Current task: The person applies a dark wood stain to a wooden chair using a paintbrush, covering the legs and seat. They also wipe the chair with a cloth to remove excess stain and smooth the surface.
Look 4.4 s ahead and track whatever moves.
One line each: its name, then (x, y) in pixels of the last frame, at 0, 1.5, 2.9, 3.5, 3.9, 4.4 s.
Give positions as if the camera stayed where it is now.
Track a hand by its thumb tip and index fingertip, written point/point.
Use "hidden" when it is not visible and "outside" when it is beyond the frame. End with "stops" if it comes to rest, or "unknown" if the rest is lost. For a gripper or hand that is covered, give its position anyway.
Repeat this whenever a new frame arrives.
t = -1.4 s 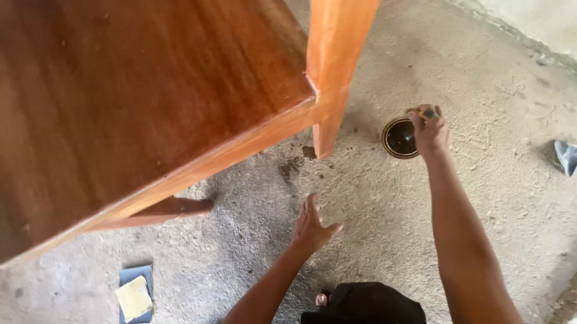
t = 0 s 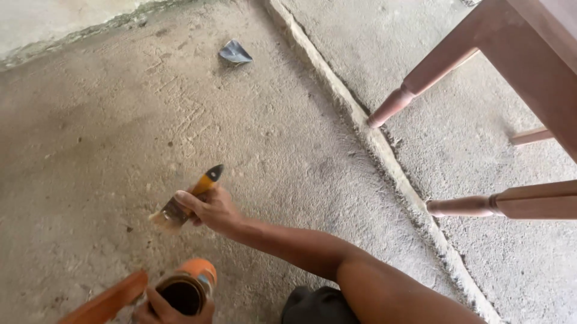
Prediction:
yellow-handled paintbrush: (187, 200) outside (172, 273) outside outside (125, 281)
open can of wood stain: (185, 290) outside outside outside stops
left hand: (202, 295)/(145, 280) outside outside outside outside outside
right hand: (179, 196)/(180, 198) outside (172, 278)/(166, 273) outside outside (106, 284)/(118, 276)

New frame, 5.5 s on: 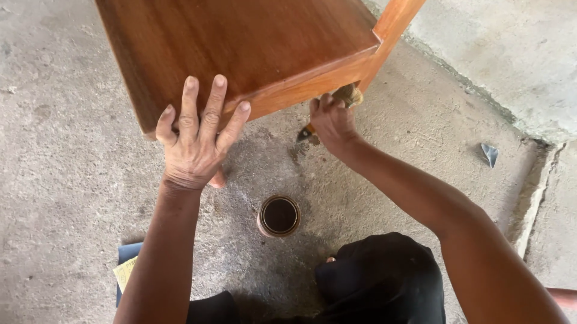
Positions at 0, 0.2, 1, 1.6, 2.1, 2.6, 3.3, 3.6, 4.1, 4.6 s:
yellow-handled paintbrush: (326, 113) (326, 117) (330, 129) (352, 113) (362, 116) (349, 133) (315, 152) (286, 155) (354, 160) (358, 145)
glossy reddish-brown wooden chair: (239, 50) (245, 46) (271, 27) (282, 25) (290, 27) (314, 63) (323, 57) (259, 57) (259, 58) (251, 59)
left hand: (237, 124)/(242, 106) (241, 130)/(240, 104) (240, 130)/(238, 103) (256, 154)/(236, 100) (246, 137)/(236, 96) (250, 163)/(237, 109) (221, 172)/(220, 139) (156, 190)/(140, 168) (157, 195)/(141, 184) (145, 197)/(127, 172)
right hand: (321, 113)/(328, 109) (321, 117)/(329, 111) (332, 127)/(329, 117) (351, 101)/(352, 94) (358, 104)/(357, 100) (344, 122)/(344, 124) (312, 146)/(313, 140) (279, 159)/(281, 146) (356, 152)/(360, 144) (358, 144)/(356, 143)

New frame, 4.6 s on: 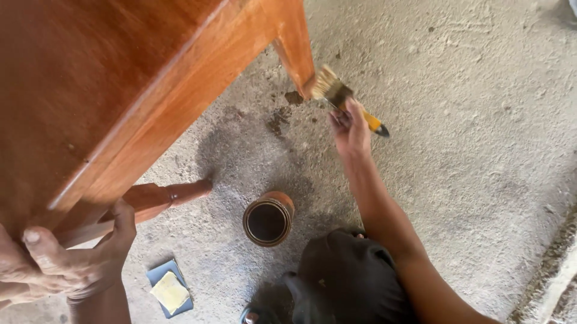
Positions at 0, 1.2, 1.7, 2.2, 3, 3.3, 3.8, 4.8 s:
yellow-handled paintbrush: (349, 103) (353, 123) (334, 110) (349, 104) (371, 89) (365, 90) (307, 119) (348, 111)
glossy reddish-brown wooden chair: (99, 76) (108, 67) (129, 69) (115, 61) (7, 105) outside outside outside
left hand: (101, 228)/(33, 236) (113, 229)/(49, 239) (111, 229)/(50, 251) (101, 231)/(44, 249) (165, 209)/(70, 218) (156, 212)/(80, 205) (109, 196)/(75, 185) (94, 206)/(69, 192)
right hand: (347, 103)/(348, 100) (344, 116)/(350, 116) (331, 109)/(336, 109) (346, 102)/(350, 103) (363, 82)/(374, 79) (362, 94)/(374, 88) (310, 109)/(303, 108) (338, 100)/(335, 103)

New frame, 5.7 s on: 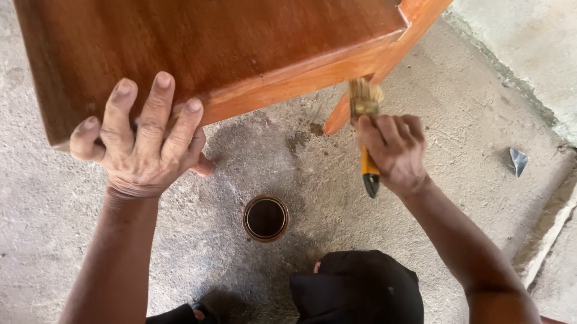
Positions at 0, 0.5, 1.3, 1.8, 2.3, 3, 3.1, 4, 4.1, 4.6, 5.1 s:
yellow-handled paintbrush: (367, 135) (328, 131) (352, 131) (437, 114) (354, 148) (273, 177) (308, 146) (467, 121) (474, 134) (427, 57) (371, 125)
glossy reddish-brown wooden chair: (207, 45) (207, 35) (266, 9) (276, 13) (279, 15) (279, 15) (279, 15) (279, 15) (279, 15) (279, 15) outside
left hand: (195, 115)/(193, 89) (216, 146)/(173, 72) (252, 165)/(215, 102) (222, 161)/(190, 130) (53, 223)/outside (40, 210)/outside (43, 206)/outside (140, 204)/(119, 168) (168, 191)/(149, 177) (288, 130)/(252, 118) (255, 95)/(220, 78)
right hand: (362, 119)/(367, 125) (326, 125)/(330, 125) (355, 124)/(355, 124) (426, 112)/(439, 106) (341, 135)/(350, 134) (272, 168)/(279, 166) (291, 155)/(297, 148) (463, 111)/(472, 114) (469, 123)/(475, 130) (428, 61)/(442, 38) (375, 120)/(370, 121)

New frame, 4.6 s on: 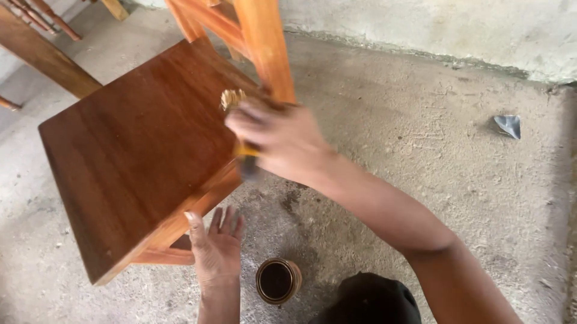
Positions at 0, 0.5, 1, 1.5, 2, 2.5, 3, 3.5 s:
yellow-handled paintbrush: (242, 135) (321, 163) (321, 195) (315, 193) (284, 191) (263, 192) (277, 192) (268, 141)
glossy reddish-brown wooden chair: (153, 148) (168, 136) (170, 150) (143, 179) (141, 181) (127, 165) (144, 155) (135, 192)
left hand: (193, 219)/(199, 212) (158, 209)/(160, 199) (95, 264)/(138, 250) (110, 267)/(140, 257) (115, 261)/(145, 254) (107, 266)/(148, 243) (104, 263)/(155, 235) (126, 270)/(131, 270)
right hand: (249, 134)/(237, 123) (319, 159)/(321, 159) (314, 192)/(318, 190) (304, 193)/(306, 193) (279, 191)/(277, 190) (250, 189)/(256, 186) (268, 194)/(272, 189) (265, 141)/(265, 132)

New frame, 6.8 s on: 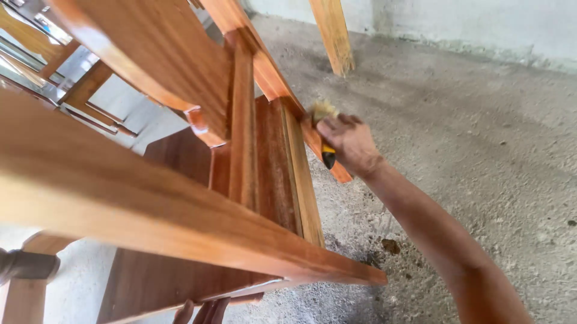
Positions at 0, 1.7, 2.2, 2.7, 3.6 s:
yellow-handled paintbrush: (326, 135) (445, 279) outside outside outside
right hand: (323, 131)/(314, 122) (422, 256)/(438, 256) outside outside outside

